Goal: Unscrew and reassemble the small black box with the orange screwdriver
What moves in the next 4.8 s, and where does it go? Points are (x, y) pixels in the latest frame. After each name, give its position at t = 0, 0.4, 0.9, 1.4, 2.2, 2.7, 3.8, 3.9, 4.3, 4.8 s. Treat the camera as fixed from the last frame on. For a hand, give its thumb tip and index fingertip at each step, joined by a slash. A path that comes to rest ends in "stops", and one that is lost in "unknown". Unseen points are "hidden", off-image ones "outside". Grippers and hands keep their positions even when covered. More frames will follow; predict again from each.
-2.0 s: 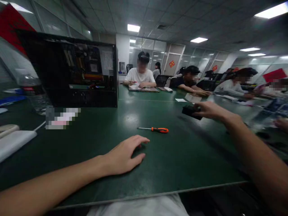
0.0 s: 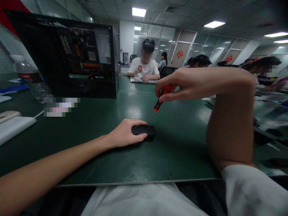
orange and black screwdriver: (159, 103) (158, 105) (160, 105) (162, 105) (161, 105) (159, 103) (153, 103) (152, 103) (153, 103) (149, 106)
right hand: (160, 102)/(158, 101) (158, 105)/(157, 103) (161, 104)/(159, 103) (165, 103)/(162, 104) (163, 103)/(159, 104) (162, 104)/(155, 104) (152, 102)/(145, 104) (153, 105)/(144, 104) (154, 104)/(146, 103) (150, 105)/(143, 105)

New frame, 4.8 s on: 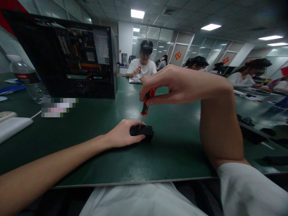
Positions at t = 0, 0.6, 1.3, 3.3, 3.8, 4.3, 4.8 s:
orange and black screwdriver: (146, 106) (142, 108) (145, 109) (158, 117) (171, 126) (170, 129) (166, 127)
left hand: (145, 137)/(147, 128) (143, 127)/(148, 125) (143, 126)/(142, 127) (150, 137)/(150, 125) (146, 138)/(147, 131) stops
right hand: (147, 105)/(140, 106) (146, 110)/(136, 112) (150, 105)/(141, 96) (162, 120)/(165, 119) (172, 130)/(168, 128) (170, 132)/(166, 131) (166, 130)/(161, 127)

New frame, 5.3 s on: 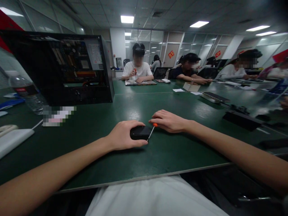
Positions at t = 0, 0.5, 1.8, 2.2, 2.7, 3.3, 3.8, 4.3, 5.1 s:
flat black box lid: (141, 130) (141, 131) (140, 133) (140, 133) (140, 134) (140, 133) (141, 129) (140, 127) (132, 124)
left hand: (147, 144)/(145, 128) (147, 145)/(145, 128) (147, 142)/(145, 131) (147, 142)/(146, 132) (148, 142)/(147, 133) (143, 143)/(146, 129) (136, 137)/(137, 128) (138, 133)/(138, 125) (128, 125)/(129, 125)

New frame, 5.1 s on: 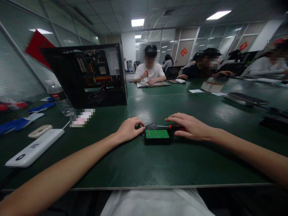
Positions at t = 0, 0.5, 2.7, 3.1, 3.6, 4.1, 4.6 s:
orange and black screwdriver: (174, 128) (176, 136) stops
small black box with circuit board: (158, 137) (173, 116) (238, 108) (238, 107) (238, 108) (234, 107) (233, 107)
flat black box lid: (148, 127) (147, 126) (233, 99) (233, 100) (234, 100) (231, 100) (231, 100)
left hand: (145, 127)/(145, 127) (143, 123)/(142, 125) (157, 146)/(162, 146) (157, 147)/(162, 146) (157, 147)/(162, 146) (157, 147)/(162, 146) (156, 144)/(162, 140)
right hand: (172, 133)/(164, 122) (174, 120)/(168, 107) (233, 103)/(238, 103) (234, 101)/(236, 101) (238, 101)/(238, 100) (225, 104)/(229, 100) (228, 102)/(229, 101)

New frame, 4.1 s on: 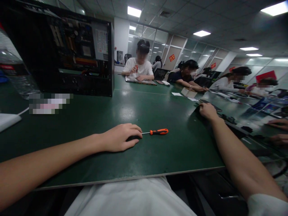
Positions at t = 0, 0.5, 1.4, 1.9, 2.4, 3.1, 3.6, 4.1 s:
orange and black screwdriver: (156, 132) (156, 132) (156, 132) (156, 132) (156, 132) (154, 130) (111, 125) (117, 121)
flat black box lid: (200, 105) (200, 106) (200, 106) (200, 107) (199, 107) (201, 107) (206, 108) (206, 108)
small black box: hidden hidden hidden hidden hidden hidden (227, 130) (201, 125)
left hand: (138, 141)/(143, 140) (138, 139)/(143, 135) (135, 133)/(135, 134) (135, 133)/(136, 134) (135, 134)/(136, 134) (134, 122)/(133, 127) (111, 90)/(111, 99) (129, 107)/(123, 119)
right hand: (195, 108)/(198, 106) (197, 107)/(198, 106) (200, 107)/(202, 105) (202, 108)/(202, 106) (199, 107)/(201, 105) (197, 107)/(200, 105) (217, 123)/(229, 122) (184, 122)/(185, 118)

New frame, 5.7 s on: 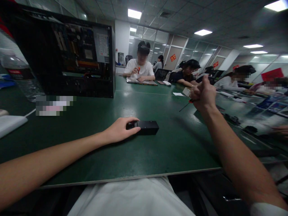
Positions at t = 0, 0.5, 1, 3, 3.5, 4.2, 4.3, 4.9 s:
orange and black screwdriver: (193, 100) (188, 111) (200, 108) hidden (170, 110) (171, 111) (171, 111) (168, 111)
left hand: (141, 128)/(141, 122) (141, 129)/(141, 123) (141, 130)/(141, 123) (141, 129)/(143, 120) (146, 132)/(147, 126) (147, 133)/(150, 126) stops
right hand: (205, 72)/(204, 88) (184, 92)/(194, 103) (203, 85)/(213, 99) unknown

